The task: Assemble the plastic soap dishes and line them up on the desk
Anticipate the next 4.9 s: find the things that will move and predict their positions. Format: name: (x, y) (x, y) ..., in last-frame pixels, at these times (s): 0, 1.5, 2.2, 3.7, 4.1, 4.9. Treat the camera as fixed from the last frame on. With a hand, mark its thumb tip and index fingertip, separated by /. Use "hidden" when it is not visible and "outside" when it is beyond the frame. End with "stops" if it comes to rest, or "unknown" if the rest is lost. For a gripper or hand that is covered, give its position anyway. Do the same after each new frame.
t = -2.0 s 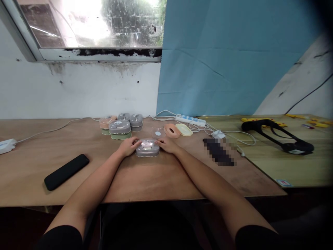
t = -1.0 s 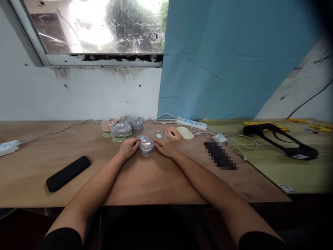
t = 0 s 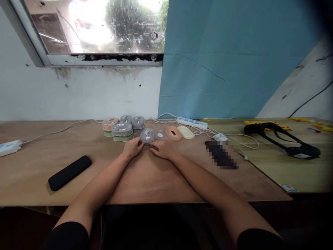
gray soap dish with clear lid: (147, 137) (149, 130) stops
cream soap dish base: (186, 132) (186, 132) (185, 131) (152, 153) stops
left hand: (144, 144)/(142, 144) (150, 145)/(150, 139) (149, 146)/(148, 143) (149, 146)/(147, 147) (147, 145)/(148, 144) (149, 144)/(148, 144)
right hand: (152, 149)/(149, 144) (172, 132)/(175, 131) (187, 136)/(188, 135) (157, 144)/(161, 148) (169, 135)/(172, 135) (177, 130)/(177, 129)

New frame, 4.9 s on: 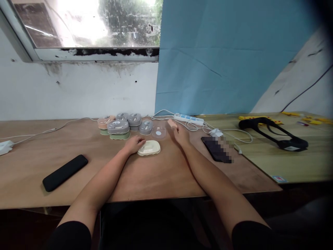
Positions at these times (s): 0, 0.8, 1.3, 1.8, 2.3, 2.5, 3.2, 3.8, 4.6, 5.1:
pink slotted soap tray: (172, 125) (148, 142) (149, 145) (149, 146) (149, 146) (150, 146) (149, 146) (149, 148) (149, 147) (146, 144)
clear plastic lid: (159, 132) (159, 132) (159, 132) (159, 132) (159, 131) (159, 131) (148, 135) (149, 144) (148, 143) (146, 140)
left hand: (146, 141)/(145, 142) (141, 137)/(139, 137) (141, 140)/(141, 144) (141, 141)/(140, 146) (142, 141)/(141, 145) (142, 141)/(142, 142) (140, 137)/(137, 128) (143, 141)/(142, 142) (142, 140)/(141, 144) (138, 135)/(137, 140)
right hand: (174, 127)/(174, 126) (156, 136)/(155, 136) (156, 138)/(160, 144) (156, 139)/(159, 144) (159, 137)/(159, 137) (163, 131)/(163, 132) (159, 132)/(159, 138) (155, 138)/(162, 146) (154, 140)/(162, 144) (152, 145)/(150, 136)

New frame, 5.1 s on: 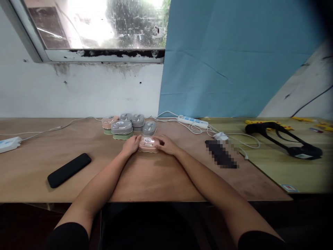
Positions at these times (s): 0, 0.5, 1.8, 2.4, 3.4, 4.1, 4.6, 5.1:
cream soap dish base: (149, 151) (151, 137) (148, 130) hidden hidden hidden hidden hidden
pink slotted soap tray: (149, 145) (152, 132) (149, 126) stops
clear plastic lid: (149, 141) (153, 127) (149, 122) stops
black smartphone: (69, 170) (69, 170) (69, 170) (69, 170) (69, 170) (69, 170) (73, 169) (135, 151)
left hand: (141, 135)/(139, 141) (139, 134)/(138, 137) (144, 142)/(142, 142) (144, 143)/(142, 143) (145, 144)/(143, 142) (137, 146)/(134, 144) (89, 161)/(86, 148) (144, 150)/(136, 147)
right hand: (154, 146)/(153, 137) (154, 140)/(158, 126) (151, 128)/(160, 118) (169, 131)/(170, 129) (164, 133)/(165, 131) (163, 133)/(164, 131) (163, 133)/(164, 132) (168, 128)/(168, 126)

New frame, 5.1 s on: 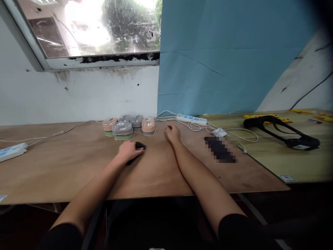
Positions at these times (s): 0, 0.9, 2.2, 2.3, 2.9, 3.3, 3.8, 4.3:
black smartphone: (136, 151) (181, 138) (193, 132) stops
left hand: (145, 150)/(138, 147) (146, 137)/(146, 138) (126, 130)/(115, 124) (126, 131)/(115, 124) (128, 133)/(117, 125) (126, 132)/(116, 125) (128, 134)/(115, 124) (126, 130)/(114, 124)
right hand: (168, 127)/(168, 125) (160, 131)/(159, 132) (170, 135)/(171, 133) (170, 135)/(171, 133) (171, 133)/(171, 132) (171, 134)/(171, 132) (171, 134)/(171, 132) (171, 131)/(171, 128)

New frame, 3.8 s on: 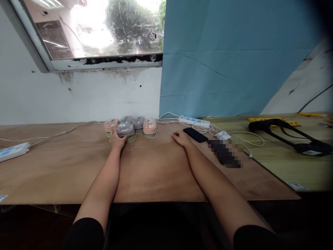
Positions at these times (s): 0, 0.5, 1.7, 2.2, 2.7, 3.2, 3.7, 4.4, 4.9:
clear plastic lid: (125, 127) (124, 124) (152, 139) (152, 136) (140, 138) (142, 142) (140, 136) (157, 134) (164, 133)
gray slotted soap tray: (125, 130) (125, 127) (153, 143) (155, 143) (157, 142) (160, 140) (160, 142) (152, 153) (153, 152)
left hand: (129, 135)/(116, 125) (127, 131)/(115, 126) (149, 149)/(145, 135) (147, 142)/(145, 134) (136, 135)/(136, 133) (135, 139)/(137, 135) (130, 137)/(134, 133) (154, 144)/(152, 135) (153, 145)/(153, 143)
right hand: (172, 136)/(173, 134) (172, 133)/(173, 130) (156, 149)/(157, 134) (155, 146)/(159, 128) (156, 147)/(156, 134) (158, 147)/(161, 136) (159, 145)/(162, 140) (160, 138)/(160, 138) (167, 138)/(166, 131)

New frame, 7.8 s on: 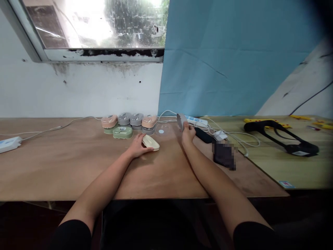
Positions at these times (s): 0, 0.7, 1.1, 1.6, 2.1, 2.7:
gray slotted soap tray: (181, 122) (178, 127) (176, 129) stops
cream soap dish base: (151, 143) (151, 143) (151, 143) (152, 143) (148, 136) (190, 130)
left hand: (152, 149)/(146, 133) (152, 150)/(148, 137) (153, 150)/(148, 138) (153, 149)/(148, 140) (137, 131)/(147, 135) (146, 136)/(149, 140)

